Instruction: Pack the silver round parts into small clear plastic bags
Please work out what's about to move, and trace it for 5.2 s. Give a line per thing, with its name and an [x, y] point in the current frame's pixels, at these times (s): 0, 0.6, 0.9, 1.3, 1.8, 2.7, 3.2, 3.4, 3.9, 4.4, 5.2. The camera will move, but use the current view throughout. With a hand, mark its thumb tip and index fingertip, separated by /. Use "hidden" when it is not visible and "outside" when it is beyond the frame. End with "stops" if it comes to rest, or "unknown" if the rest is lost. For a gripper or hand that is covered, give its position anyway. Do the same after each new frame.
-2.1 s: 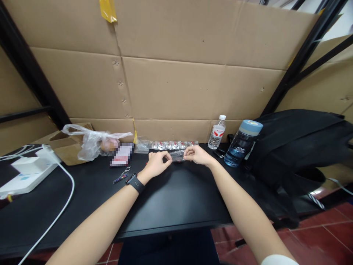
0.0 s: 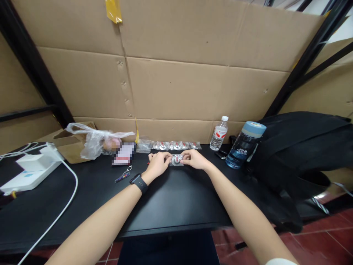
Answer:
small clear plastic bag with silver parts: [176, 160] [174, 145] [165, 145] [168, 150] stops
silver round disc: hidden hidden hidden hidden [197, 160] [175, 155] [174, 155] [175, 155] [177, 167] [180, 169] [180, 169]
small red plastic piece: hidden hidden hidden hidden [165, 160] [172, 155] [172, 155] [173, 156] [178, 165] [180, 169] [180, 169]
small red plastic piece: hidden hidden hidden hidden hidden hidden hidden hidden [154, 164] [155, 163] [164, 155]
left hand: [171, 157]/[173, 159] [163, 163]/[162, 161] [162, 166]/[162, 164] [161, 164]/[161, 167] [165, 161]/[166, 160] [172, 156]/[173, 156] [171, 156]/[172, 156] [173, 157]/[174, 157] [151, 158]/[157, 158] [155, 167]/[156, 165] [165, 156]/[165, 156]
right hand: [179, 163]/[180, 161] [177, 147]/[177, 146] [172, 145]/[173, 143] [177, 146]/[177, 142] [199, 166]/[195, 157] [174, 162]/[175, 153] [176, 155]/[175, 157] [175, 158]/[176, 160] [181, 164]/[182, 166] [198, 166]/[192, 158] [199, 165]/[195, 159]

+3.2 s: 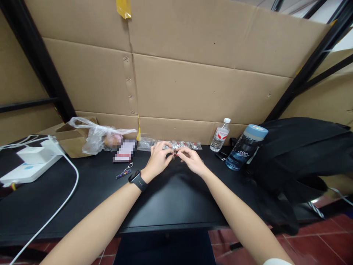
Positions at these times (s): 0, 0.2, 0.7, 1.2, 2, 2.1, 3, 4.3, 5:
silver round disc: [176, 154] [177, 155] [179, 166] stops
silver round disc: hidden hidden hidden [198, 161] [198, 161] [197, 160] [176, 152] [174, 158] [172, 166]
small red plastic piece: [174, 155] [175, 155] [179, 165] [181, 168] stops
small red plastic piece: hidden hidden [155, 163] [156, 162] [166, 154] [168, 152] [173, 152] [176, 158] [174, 164]
left hand: [173, 155]/[174, 155] [175, 156]/[175, 156] [152, 156]/[158, 156] [156, 165]/[157, 163] [167, 155]/[167, 155] [167, 153]/[168, 152] [174, 153]/[175, 153] [176, 161]/[178, 155] [174, 162]/[174, 164]
right hand: [178, 155]/[177, 157] [177, 157]/[177, 159] [182, 164]/[183, 165] [198, 166]/[193, 158] [200, 166]/[195, 159] [199, 166]/[195, 159] [176, 159]/[178, 153] [178, 160]/[178, 161] [179, 170]/[179, 165]

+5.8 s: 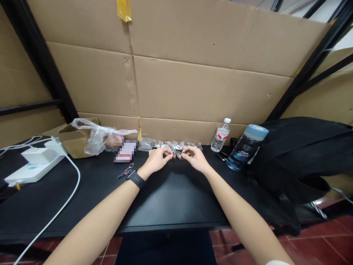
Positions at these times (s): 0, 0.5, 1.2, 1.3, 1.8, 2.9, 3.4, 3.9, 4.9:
silver round disc: [179, 155] [177, 158] [180, 153] [183, 151] [193, 152] [186, 165] [183, 164] [181, 163] hidden
silver round disc: [174, 155] [175, 158] [178, 153] [182, 151] [191, 152] [184, 165] [182, 165] [180, 164] hidden
small clear plastic bag: hidden hidden [147, 146] [147, 146] [175, 155] [176, 161] [177, 164] [176, 164] [180, 163]
small red plastic piece: [181, 155] [179, 158] [183, 154] [186, 152] [195, 153] hidden hidden hidden hidden
small red plastic piece: [172, 155] [172, 157] [175, 154] [179, 152] [189, 152] hidden hidden hidden hidden
left hand: [172, 155]/[173, 157] [174, 156]/[174, 157] [157, 153]/[161, 146] [142, 152]/[146, 146] [173, 163]/[175, 165] [176, 180]/[186, 175] [177, 180]/[186, 174] [174, 178]/[183, 172] [177, 165]/[176, 166]
right hand: [181, 155]/[183, 155] [177, 157]/[178, 154] [178, 159]/[178, 149] [181, 156]/[182, 146] [192, 159]/[188, 149] [186, 172]/[186, 164] [187, 167]/[184, 159] [183, 164]/[181, 157] [183, 162]/[182, 161]

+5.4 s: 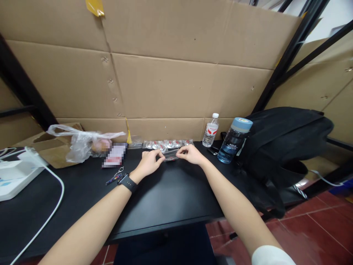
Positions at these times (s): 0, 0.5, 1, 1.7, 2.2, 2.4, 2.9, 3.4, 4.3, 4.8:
silver round disc: hidden hidden hidden hidden [190, 159] [193, 159] [191, 162] [192, 162] [166, 155] [166, 153]
small red plastic piece: hidden hidden hidden hidden [148, 161] [151, 162] [159, 157] [162, 156] [164, 155] [165, 153]
small red plastic piece: hidden hidden hidden hidden [149, 162] [152, 164] [159, 162] [164, 165] stops
left hand: [164, 158]/[163, 160] [163, 161]/[167, 160] [163, 158]/[166, 159] [156, 154]/[161, 151] [147, 164]/[147, 161] [150, 162]/[151, 164] [159, 159]/[161, 159] [163, 156]/[163, 158] [164, 155]/[165, 157] [165, 153]/[166, 155]
right hand: [176, 156]/[177, 157] [178, 161]/[174, 160] [174, 156]/[172, 158] [175, 160]/[173, 150] [187, 156]/[187, 149] [193, 165]/[188, 155] [194, 166]/[187, 159] [195, 166]/[189, 159] [168, 161]/[167, 152] [167, 159]/[169, 151]

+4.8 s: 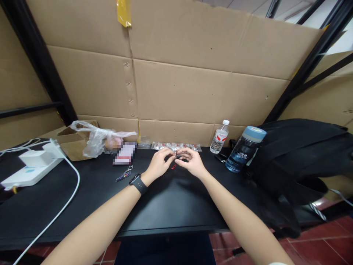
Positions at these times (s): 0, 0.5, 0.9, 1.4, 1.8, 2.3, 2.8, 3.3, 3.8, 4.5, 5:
silver round disc: [176, 156] [176, 156] [176, 156] [178, 156] [183, 166] stops
silver round disc: hidden hidden hidden hidden hidden [199, 168] [199, 166] [197, 168] [195, 170] [178, 155] [177, 156]
small red plastic piece: [174, 156] [174, 156] [174, 156] [176, 157] [183, 164] [183, 165] [183, 165] [183, 165] [183, 165] hidden hidden
small red plastic piece: [173, 167] [173, 167] [173, 167] [173, 167] [176, 168] [172, 166] [174, 163] [174, 161] [174, 160] [176, 156] [175, 156]
left hand: [174, 156]/[175, 158] [172, 157]/[175, 159] [172, 157]/[174, 159] [175, 158]/[175, 159] [173, 168]/[173, 169] [170, 166]/[172, 167] [173, 163]/[172, 165] [173, 161]/[174, 163] [173, 160]/[173, 163] [175, 156]/[175, 157] [175, 156]/[176, 156]
right hand: [176, 162]/[178, 155] [176, 162]/[178, 155] [176, 162]/[177, 156] [179, 157]/[179, 158] [185, 161]/[185, 163] [201, 174]/[196, 164] [201, 173]/[195, 163] [200, 177]/[193, 164] [198, 176]/[194, 167] [178, 164]/[178, 151] [176, 164]/[179, 154]

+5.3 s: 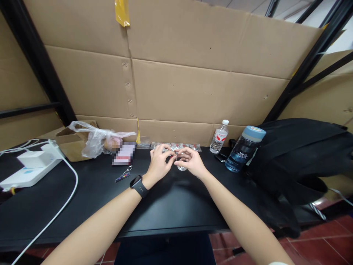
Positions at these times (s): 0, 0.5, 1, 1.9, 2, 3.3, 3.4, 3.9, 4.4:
silver round disc: [181, 167] [181, 167] [181, 167] [178, 156] [176, 156] [183, 155] [186, 154] [193, 154] [192, 158]
silver round disc: [176, 155] [177, 154] [176, 167] [173, 156] [174, 156] [181, 155] [184, 154] [192, 154] [190, 160]
small clear plastic bag: [145, 143] [145, 143] [145, 143] [145, 143] [145, 143] [146, 137] [157, 142] [183, 169] [179, 166]
small red plastic piece: hidden hidden hidden [180, 155] [179, 156] [186, 155] [189, 154] [195, 155] [195, 158]
small red plastic piece: [175, 156] [175, 155] [177, 164] [171, 156] [171, 156] [178, 159] [180, 158] hidden hidden
left hand: [174, 156]/[175, 156] [174, 157]/[174, 157] [176, 160]/[177, 159] [172, 158]/[173, 159] [173, 158]/[173, 158] [151, 149]/[152, 142] [158, 151]/[164, 144] [180, 178]/[183, 177] [179, 178]/[183, 172]
right hand: [176, 165]/[180, 156] [179, 157]/[178, 159] [178, 161]/[178, 162] [180, 156]/[180, 156] [178, 157]/[178, 157] [180, 161]/[178, 153] [182, 159]/[181, 151] [187, 161]/[186, 152] [189, 167]/[188, 159]

